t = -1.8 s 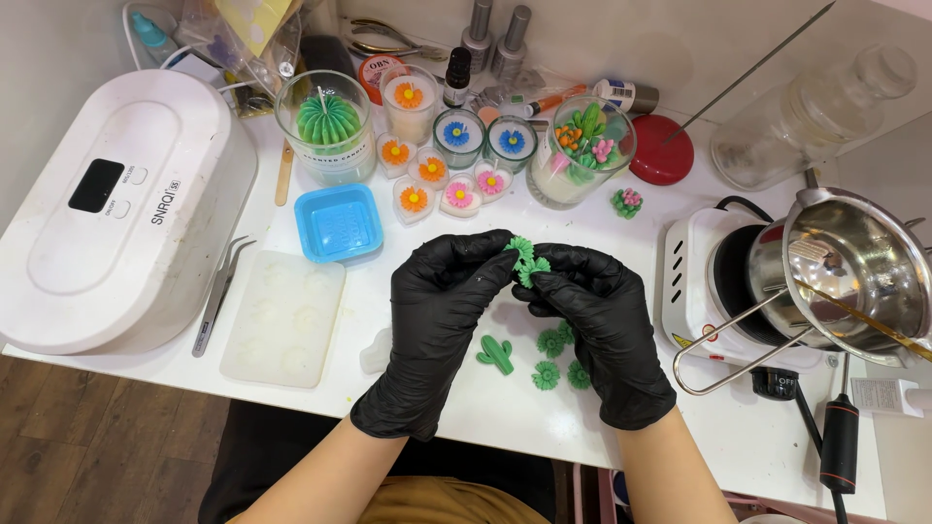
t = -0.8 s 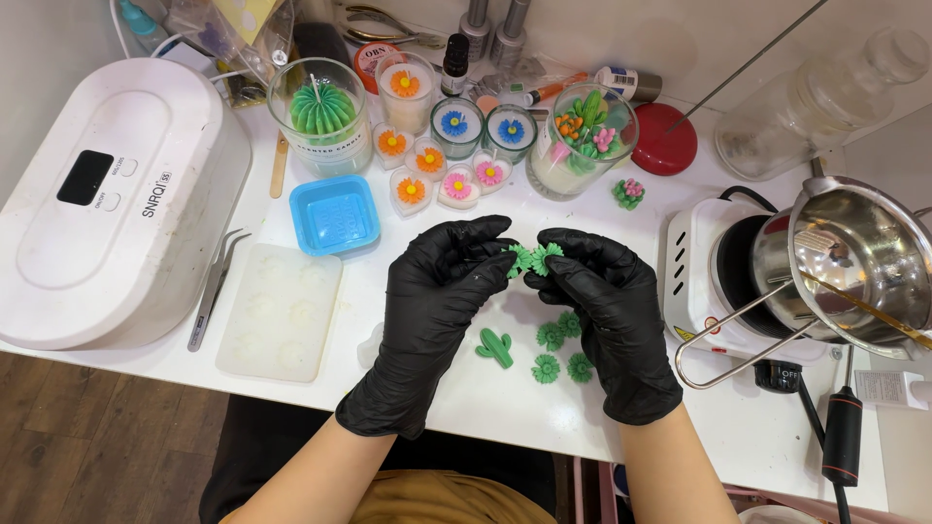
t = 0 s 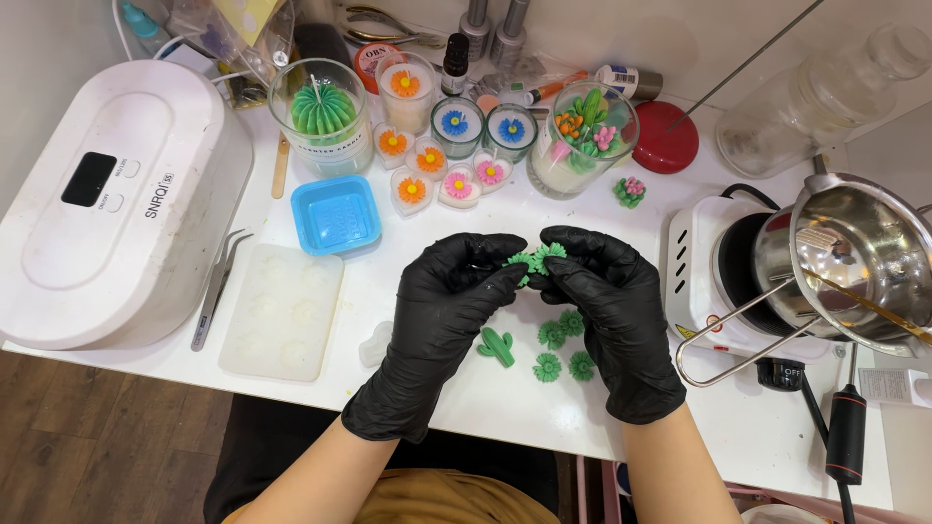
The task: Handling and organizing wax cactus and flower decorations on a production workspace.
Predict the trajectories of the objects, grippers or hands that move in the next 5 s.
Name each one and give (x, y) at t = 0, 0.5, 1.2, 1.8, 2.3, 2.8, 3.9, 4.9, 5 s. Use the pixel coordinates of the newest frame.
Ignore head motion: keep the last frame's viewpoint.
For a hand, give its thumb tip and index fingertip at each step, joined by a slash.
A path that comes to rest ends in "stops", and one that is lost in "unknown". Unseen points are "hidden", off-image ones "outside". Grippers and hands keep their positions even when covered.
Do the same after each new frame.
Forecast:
green wax flower: (523, 263) (504, 291) (505, 287) (506, 279) (505, 285) hidden hidden hidden hidden
green wax flower: (549, 256) (540, 278) (522, 276) (522, 271) (534, 274) stops
green wax flower: (552, 335) (552, 335) (552, 335) (552, 335) (552, 335) (553, 309) stops
left hand: (512, 276)/(511, 244) (503, 300)/(508, 277) (494, 304)/(501, 269) (484, 297)/(508, 260) (484, 310)/(505, 262) (515, 302)/(538, 275) stops
right hand: (557, 266)/(555, 233) (554, 279)/(549, 258) (534, 295)/(527, 267) (533, 292)/(529, 267) (571, 341)/(575, 307) (555, 322)/(564, 295) (542, 326)/(565, 298) stops

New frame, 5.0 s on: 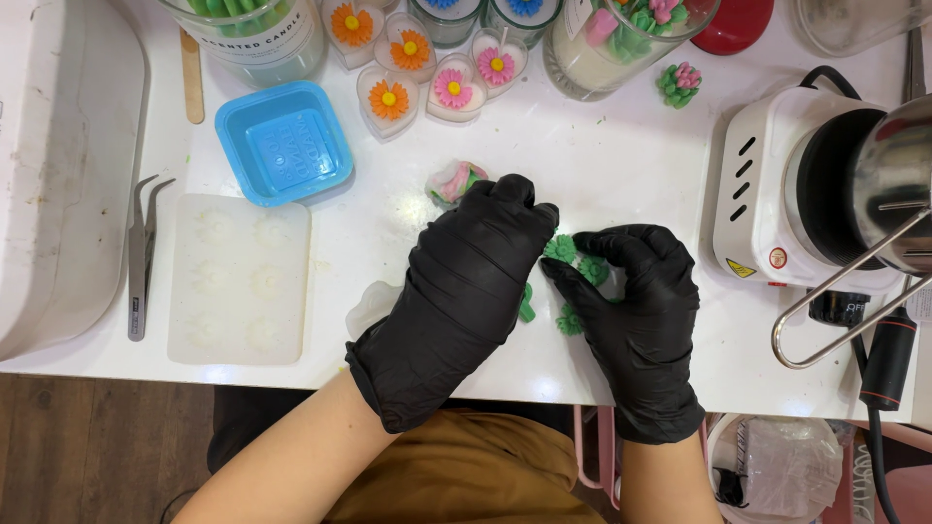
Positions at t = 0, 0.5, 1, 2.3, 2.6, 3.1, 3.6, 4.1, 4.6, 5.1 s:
green wax flower: (593, 269) (593, 269) (593, 269) (593, 269) (591, 281) (536, 296) (512, 274) (501, 254) (498, 243) (496, 242)
green wax cactus: (526, 303) (526, 303) (526, 303) (526, 303) (516, 313) (510, 337) (499, 328) stops
left hand: (517, 257)/(551, 217) (517, 258)/(550, 216) (505, 239)/(550, 193) (494, 261)/(526, 211) (507, 344)/(534, 296) (510, 334)/(512, 284) (507, 290)/(499, 249) (502, 278)/(485, 235) (501, 266)/(484, 219) (504, 267)/(487, 206)
right hand: (553, 269)/(581, 241) (554, 268)/(581, 239) (555, 270)/(585, 239) (552, 283)/(582, 222) (588, 313)/(599, 271) (544, 322)/(570, 270) (554, 273)/(539, 228) (552, 284)/(519, 223) (551, 280)/(518, 220) (555, 266)/(534, 211)

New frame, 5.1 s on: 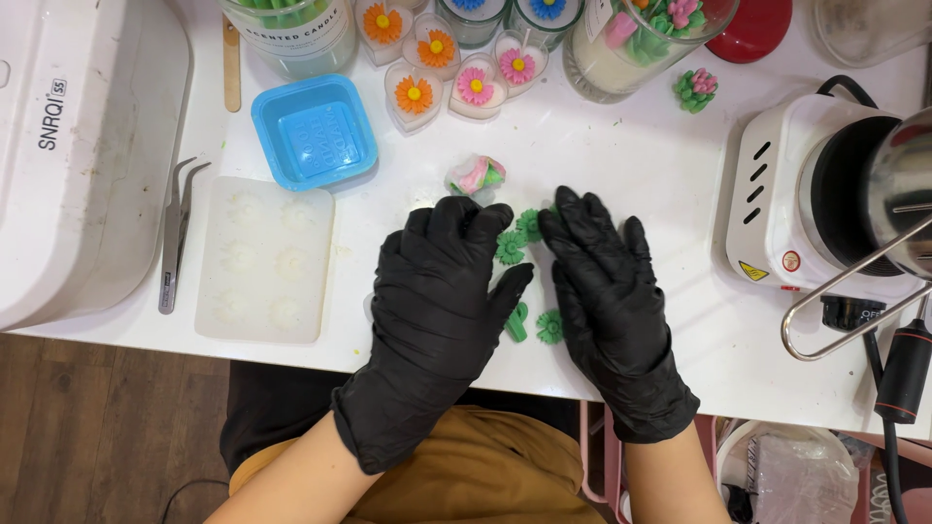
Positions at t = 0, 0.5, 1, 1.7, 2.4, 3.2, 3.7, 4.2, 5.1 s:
green wax flower: (550, 326) (552, 332) (541, 276) (541, 267) stops
left hand: (516, 274)/(502, 214) (507, 354)/(511, 320) (470, 298)/(506, 249) (485, 281)/(517, 242) (484, 283)/(518, 244) (489, 280)/(522, 243) (485, 265)/(537, 208) (483, 265)/(534, 230) (520, 283)/(547, 222)
right hand: (566, 275)/(547, 220) (557, 353)/(566, 314) (543, 304)/(551, 264) (537, 289)/(556, 261) (534, 287)/(560, 267) (532, 284)/(558, 258) (545, 296)/(569, 253) (544, 285)/(551, 248) (542, 295)/(573, 224)

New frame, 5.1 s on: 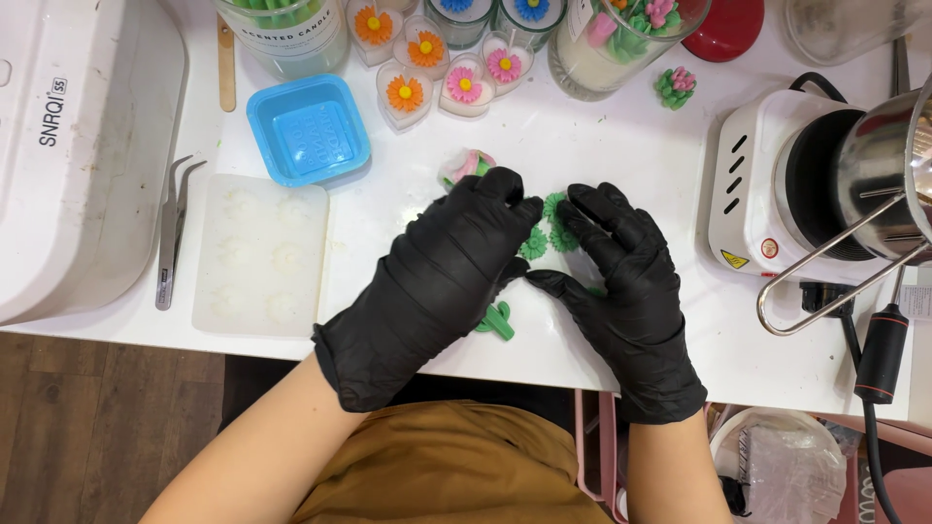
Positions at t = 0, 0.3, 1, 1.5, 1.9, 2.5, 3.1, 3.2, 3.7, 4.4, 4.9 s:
left hand: (513, 267)/(538, 205) (511, 263)/(521, 193) (542, 270)/(552, 202) (536, 254)/(549, 202) (532, 250)/(546, 204) (532, 247)/(541, 202) (529, 243)/(540, 196) (532, 243)/(540, 197) (525, 234)/(538, 186) (538, 255)/(546, 205) (535, 258)/(550, 210)
right hand: (534, 279)/(563, 206) (536, 277)/(566, 209) (580, 265)/(591, 232) (572, 245)/(566, 216) (564, 246)/(561, 200) (575, 238)/(571, 199) (566, 231)/(565, 196) (564, 230)/(565, 194) (580, 229)/(580, 192) (572, 246)/(572, 207) (583, 247)/(585, 208)

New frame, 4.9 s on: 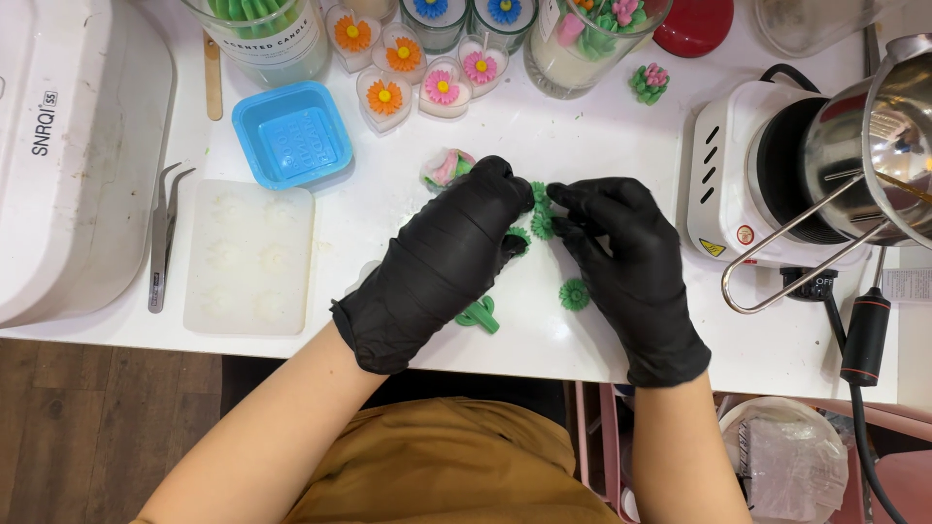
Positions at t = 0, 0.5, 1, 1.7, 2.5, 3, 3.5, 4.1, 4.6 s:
green wax flower: (574, 294) (562, 283) (538, 257) (534, 256) (534, 251) (538, 249) stops
right hand: (563, 235)/(563, 197) (553, 297)/(568, 266) (533, 277)/(554, 252) (530, 273)/(548, 240) (534, 275)/(543, 239) (534, 272)/(549, 231) (531, 267)/(547, 229) (529, 270)/(543, 229) (549, 264)/(561, 237)

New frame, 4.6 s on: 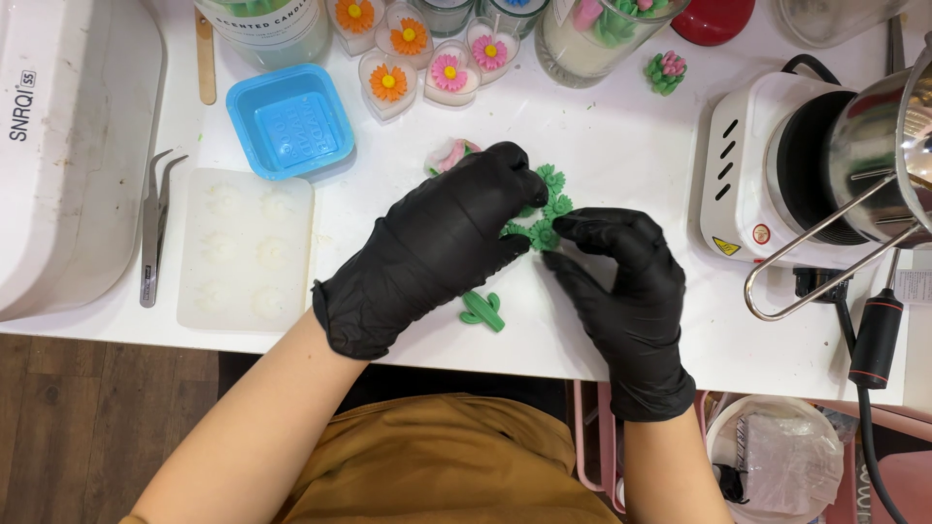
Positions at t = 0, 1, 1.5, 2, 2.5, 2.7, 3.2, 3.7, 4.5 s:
left hand: (527, 243)/(541, 193) (490, 265)/(494, 191) (506, 258)/(505, 200) (512, 264)/(504, 183) (516, 272)/(515, 188) (511, 265)/(516, 197) stops
right hand: (555, 255)/(570, 227) (537, 256)/(557, 171) (545, 243)/(556, 182) (558, 232)/(570, 178) (544, 250)/(585, 143) (538, 251)/(575, 143) (537, 251)/(573, 143) stops

